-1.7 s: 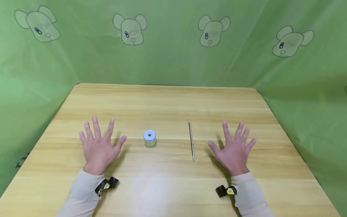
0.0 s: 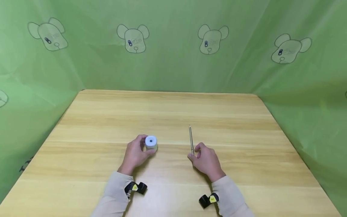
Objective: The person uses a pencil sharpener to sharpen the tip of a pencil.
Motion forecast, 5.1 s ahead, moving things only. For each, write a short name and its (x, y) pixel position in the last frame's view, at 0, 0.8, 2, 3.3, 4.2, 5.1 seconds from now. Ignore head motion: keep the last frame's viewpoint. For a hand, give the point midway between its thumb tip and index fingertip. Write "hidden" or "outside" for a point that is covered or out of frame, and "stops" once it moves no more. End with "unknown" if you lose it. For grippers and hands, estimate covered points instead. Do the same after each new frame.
green pencil sharpener with blue lid: (151, 143) (150, 143) (151, 144) (155, 149) (159, 150) (158, 151)
dark striped pencil: (192, 145) (192, 139) (187, 147) (182, 150) (183, 148) (182, 152)
left hand: (160, 144) (160, 144) (162, 145) (168, 150) stops
right hand: (200, 153) (205, 150) (207, 148) (203, 149) (200, 147) (199, 153)

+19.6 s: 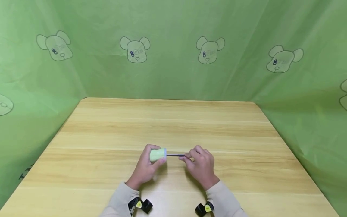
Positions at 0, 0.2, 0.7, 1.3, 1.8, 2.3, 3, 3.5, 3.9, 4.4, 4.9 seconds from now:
right hand: (191, 157) (190, 162) (194, 154) (194, 156) (194, 159) (194, 150) (194, 158) (195, 156) (200, 153) (193, 154) (192, 161)

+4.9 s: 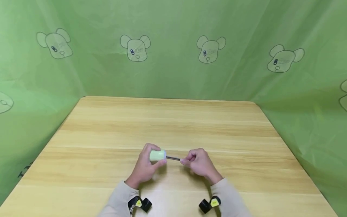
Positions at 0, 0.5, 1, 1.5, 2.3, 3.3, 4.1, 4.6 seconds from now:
dark striped pencil: (179, 159) (177, 151) (177, 154) (178, 155) (178, 152) (178, 153) (180, 152) (177, 154)
left hand: (172, 155) (170, 151) (169, 151) (171, 153) (170, 151) (170, 151) (172, 152) (167, 148)
right hand: (191, 160) (190, 152) (191, 155) (192, 159) (191, 150) (192, 155) stops

